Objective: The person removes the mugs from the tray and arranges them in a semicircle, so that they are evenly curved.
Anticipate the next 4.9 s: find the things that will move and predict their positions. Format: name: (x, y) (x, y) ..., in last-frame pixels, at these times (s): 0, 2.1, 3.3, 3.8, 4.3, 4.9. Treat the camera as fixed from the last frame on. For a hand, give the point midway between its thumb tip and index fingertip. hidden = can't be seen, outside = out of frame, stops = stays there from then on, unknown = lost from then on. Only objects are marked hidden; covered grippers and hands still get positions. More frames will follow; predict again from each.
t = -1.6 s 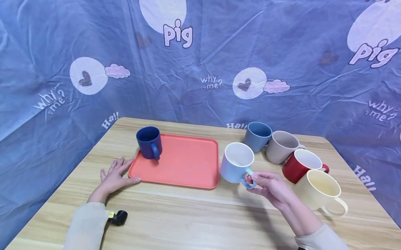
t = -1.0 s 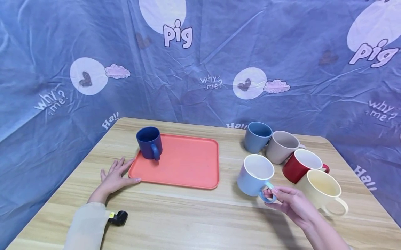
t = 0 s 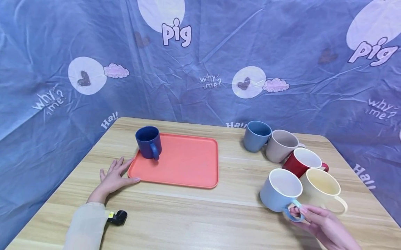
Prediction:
light blue mug with white interior: (281, 191) (308, 210) stops
right hand: (305, 213) (340, 235) (347, 227) (363, 208) (335, 166) (273, 136)

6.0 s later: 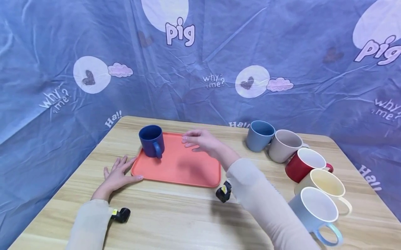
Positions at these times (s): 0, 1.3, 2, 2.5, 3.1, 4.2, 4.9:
dark navy blue mug: (152, 141) (152, 142) (159, 149) (163, 153) (176, 151) (207, 161) (236, 176)
right hand: (185, 138) (160, 150) (169, 156) (176, 159) (190, 160) (227, 174) (259, 194)

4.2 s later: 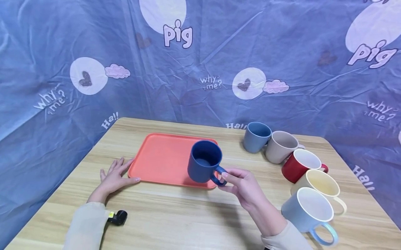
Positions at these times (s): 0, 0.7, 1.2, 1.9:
dark navy blue mug: (205, 162) (234, 177) (249, 191) (263, 204)
right hand: (225, 175) (257, 195) (273, 212) (287, 227)

